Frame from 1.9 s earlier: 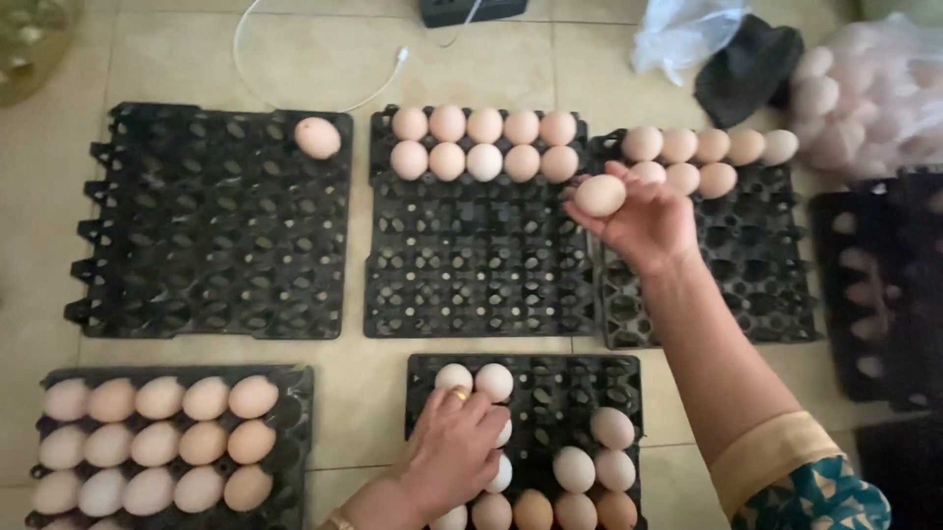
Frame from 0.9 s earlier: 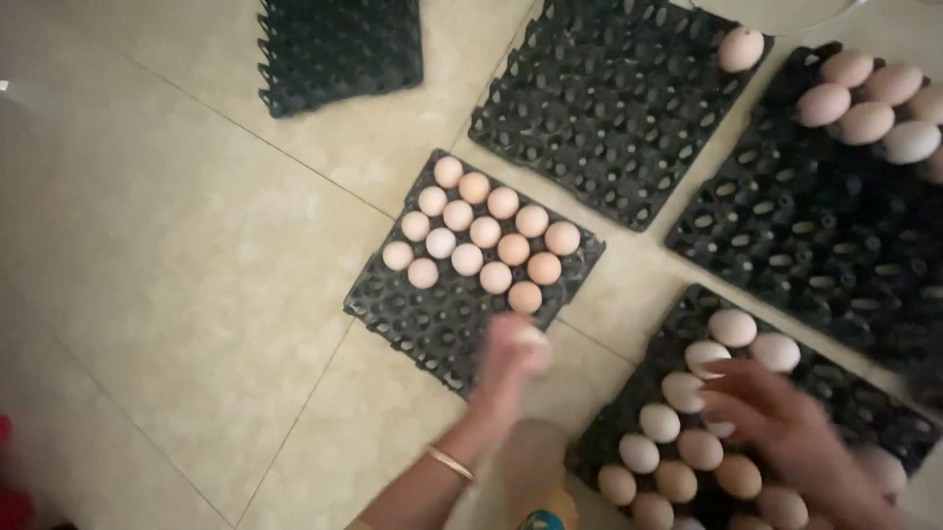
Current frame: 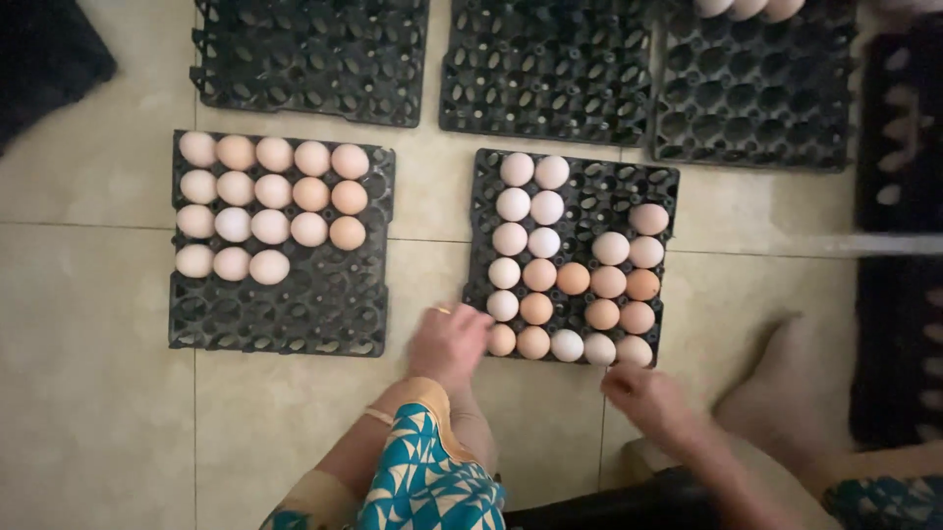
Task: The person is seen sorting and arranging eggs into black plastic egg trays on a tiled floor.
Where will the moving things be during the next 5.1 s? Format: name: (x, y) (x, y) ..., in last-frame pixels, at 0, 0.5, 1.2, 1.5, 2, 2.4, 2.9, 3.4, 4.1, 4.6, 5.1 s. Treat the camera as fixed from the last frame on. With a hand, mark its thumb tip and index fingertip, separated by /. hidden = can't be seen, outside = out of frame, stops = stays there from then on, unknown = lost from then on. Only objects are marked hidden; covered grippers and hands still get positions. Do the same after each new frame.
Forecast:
light brown egg: (533, 342) (507, 335) (469, 325) (465, 330) (461, 356) (462, 320) (464, 273) (465, 223) (481, 81) outside outside
pinkish brown egg: (539, 275) (539, 275) (532, 296) (558, 299) (580, 329) (596, 352) (636, 286) (616, 153) outside stops
tan egg: (536, 308) (536, 308) (536, 308) (536, 308) (533, 327) (556, 319) (604, 251) (639, 12) (627, 5) stops
pale pink egg: (510, 240) (510, 240) (510, 240) (510, 240) (510, 240) (510, 240) (502, 246) (495, 174) (542, 4) outside outside
left hand: (486, 322)/(486, 320) (539, 358)/(540, 341) (440, 304)/(471, 297) (463, 317)/(467, 302) (473, 321)/(471, 323) (502, 284)/(503, 258) (508, 259)/(503, 228) (487, 171)/(486, 146) outside outside (584, 85)/(600, 71)
right hand: (608, 390)/(608, 384) (609, 372)/(610, 365) (540, 316)/(545, 287) (558, 325)/(559, 278) (548, 328)/(545, 311) (565, 329)/(560, 296) (629, 259)/(620, 226) (656, 5)/outside (642, 25)/outside (830, 114)/(837, 99) (669, 222)/(662, 190)

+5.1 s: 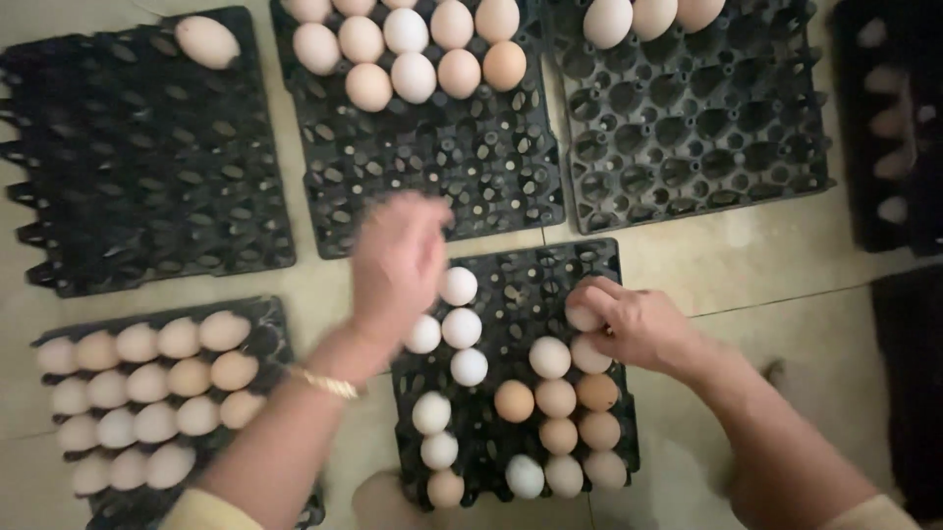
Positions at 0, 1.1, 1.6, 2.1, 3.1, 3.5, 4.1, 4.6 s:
pink egg: (585, 311) (457, 198) (319, 104) stops
off-white egg: (550, 356) (403, 314) (314, 174) (328, 147) stops
beige egg: (556, 396) (556, 396) (556, 396) (556, 396) (556, 396) (560, 410) (474, 466) (473, 487)
pale beige egg: (604, 470) (604, 470) (604, 470) (604, 470) (604, 470) (604, 470) (623, 485) (640, 494)
left hand: (438, 234)/(450, 218) (360, 334)/(387, 287) (290, 202)/(248, 163) (348, 279)/(343, 267) (534, 448)/(534, 437) (561, 439)/(564, 389) (446, 440)/(475, 428) (463, 459)/(474, 442)
right hand: (599, 334)/(581, 300) (446, 234)/(434, 186) (374, 140)/(365, 87) (699, 327)/(695, 314) (649, 412)/(655, 386) (660, 454)/(659, 436) (635, 522)/(641, 475) (636, 456)/(645, 457)

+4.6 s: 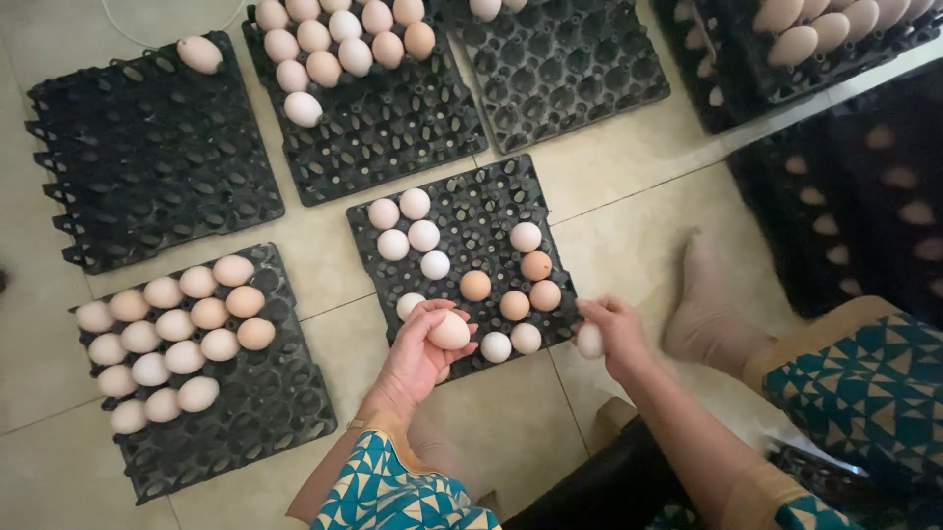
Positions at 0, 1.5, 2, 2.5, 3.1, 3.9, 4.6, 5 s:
beige egg: (448, 330) (307, 132) (315, 93) (318, 104) stops
pinkish brown egg: (545, 296) (388, 96) (351, 92) stops
pale beige egg: (591, 339) hidden hidden (382, 82) stops
pale egg: (414, 203) (414, 203) (414, 203) (399, 212) (429, 188) (471, 153) (526, 216) (559, 253)
pinkish white egg: (423, 236) (423, 236) (423, 236) (423, 236) (405, 241) (432, 115) (415, 69) (415, 69)
left hand: (437, 312)/(445, 303) (313, 138)/(282, 111) (321, 107)/(301, 92) (353, 228)/(343, 207) (364, 233)/(363, 212) (369, 249)/(371, 233) (370, 296)/(356, 267) (383, 375)/(379, 350)
right hand: (579, 304)/(588, 307) (382, 116)/(380, 77) (338, 45)/(343, 26) (403, 218)/(377, 197) (412, 238)/(397, 224) (426, 129)/(425, 93) (533, 232)/(507, 212) (524, 249)/(504, 228)

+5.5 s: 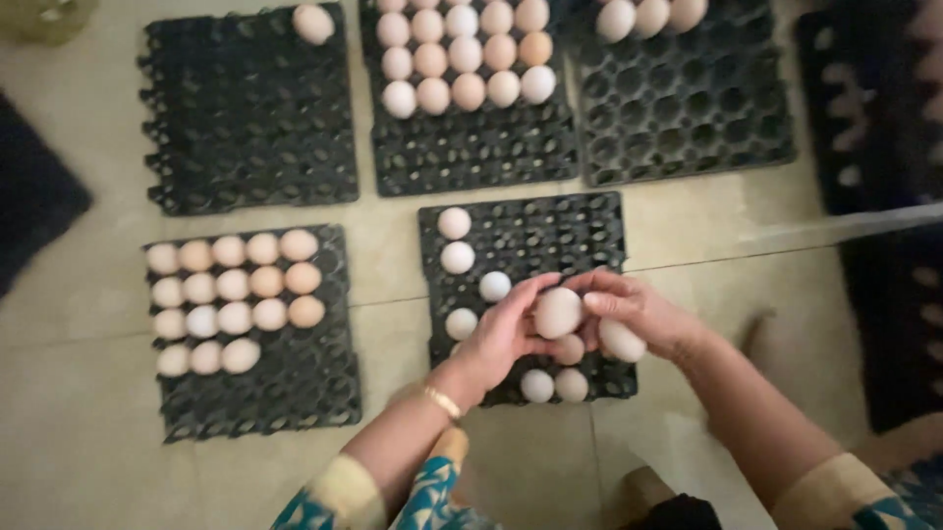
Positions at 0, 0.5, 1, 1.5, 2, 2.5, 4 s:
pale egg: (620, 340) (591, 349) (560, 359) (534, 386) (464, 344) (340, 192) hidden
pale pink egg: (557, 312) (435, 330) (475, 389) (441, 406) (336, 417) (271, 398) (255, 380)
brown egg with dark spot: (577, 311) (584, 309) (502, 339) (467, 355) (400, 323) (272, 181) (296, 182)
left hand: (531, 284)/(552, 276) (412, 297)/(436, 303) (502, 367)/(497, 315) (458, 379)/(460, 332) (302, 421)/(316, 390) (193, 413)/(227, 376) (249, 384)/(227, 391)
right hand: (592, 294)/(574, 283) (591, 327)/(585, 294) (510, 338)/(501, 315) (466, 381)/(448, 333) (398, 340)/(382, 317) (279, 186)/(267, 152) (296, 392)/(264, 381)

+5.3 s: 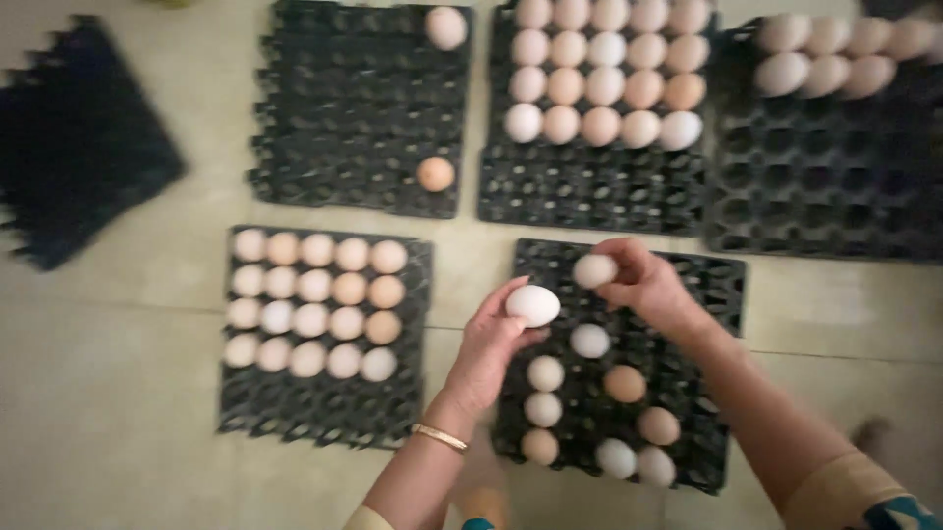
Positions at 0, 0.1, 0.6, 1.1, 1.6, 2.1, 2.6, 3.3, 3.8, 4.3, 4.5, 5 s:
pale pink egg: (595, 269) (591, 267) (565, 284) (564, 267) (589, 264) stops
white egg: (532, 306) (512, 315) (391, 375) (333, 402) (352, 396) (370, 392) stops
bright white egg: (591, 340) (591, 340) (591, 340) (591, 340) (589, 339) (635, 327) (626, 326) (625, 270) stops
ivory egg: (545, 372) (545, 372) (545, 372) (545, 372) (545, 372) (544, 370) (509, 361) (510, 401) (510, 428) (488, 438) (492, 441) (510, 441)
white egg: (542, 409) (542, 409) (542, 409) (542, 409) (542, 409) (542, 409) (542, 409) (539, 402) (546, 401) (518, 397) (521, 398) (536, 403)
brown egg: (625, 384) (625, 384) (625, 384) (625, 384) (625, 384) (625, 384) (625, 384) (625, 384) (631, 382) (623, 347) (628, 311) (622, 306)
left hand: (525, 321)/(523, 279) (497, 329)/(504, 284) (378, 376)/(375, 350) (349, 417)/(316, 393) (426, 399)/(408, 380) (542, 387)/(549, 351) (481, 342)/(512, 331) (531, 418)/(533, 385) (549, 422)/(544, 387) (516, 414)/(520, 382) (520, 414)/(521, 382) (538, 414)/(536, 393)
right hand: (599, 291)/(598, 250) (600, 287)/(597, 247) (588, 287)/(578, 258) (582, 284)/(589, 245) (596, 355)/(582, 326) (653, 342)/(636, 302) (689, 299)/(624, 294) (624, 291)/(625, 260) (640, 401)/(632, 353) (614, 369)/(617, 325) (617, 334)/(624, 296) (650, 465)/(645, 458)

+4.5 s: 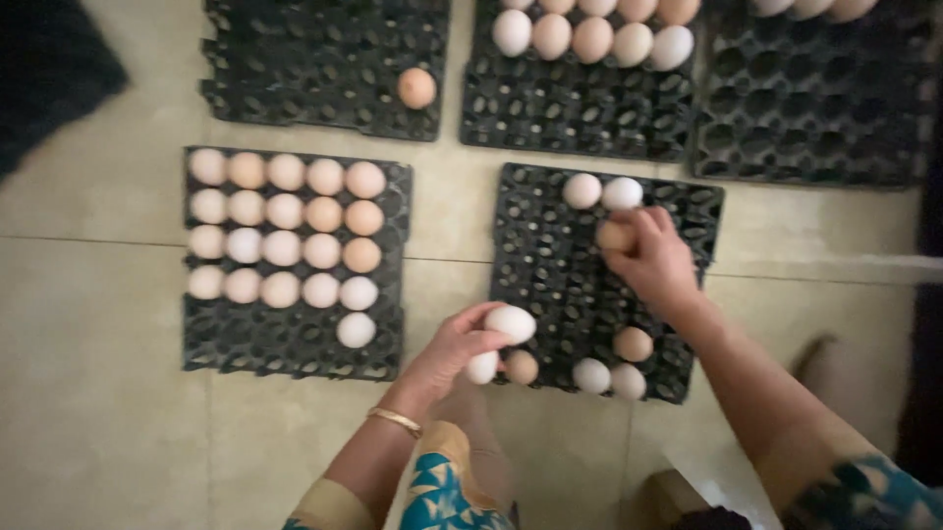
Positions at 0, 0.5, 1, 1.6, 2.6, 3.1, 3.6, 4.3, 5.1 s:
ivory egg: (482, 365) (494, 362) (424, 362) (434, 373) (442, 387) (437, 396) (351, 406) (334, 417) hidden
white egg: (510, 324) (524, 327) (448, 327) (467, 345) (468, 356) (447, 359) (316, 377) (280, 357) (235, 332)
pale beige egg: (628, 381) (628, 381) (614, 357) (655, 372) (636, 399) (561, 360) (488, 323) (294, 331) (294, 331)
white egg: (591, 375) (591, 375) (591, 375) (591, 375) (602, 367) (607, 313) (592, 311) stops
left hand: (511, 338)/(510, 309) (529, 337)/(525, 318) (443, 332)/(446, 329) (462, 358)/(467, 334) (463, 372)/(468, 338) (443, 375)/(444, 338) (307, 398)/(323, 362) (280, 398)/(292, 376) (485, 384)/(484, 367)
right hand: (605, 259)/(613, 221) (635, 382)/(630, 376) (625, 389)/(622, 350) (684, 403)/(661, 352) (615, 385)/(606, 344) (601, 332)/(612, 295) (484, 353)/(467, 311) (293, 415)/(232, 389) (670, 359)/(670, 344)

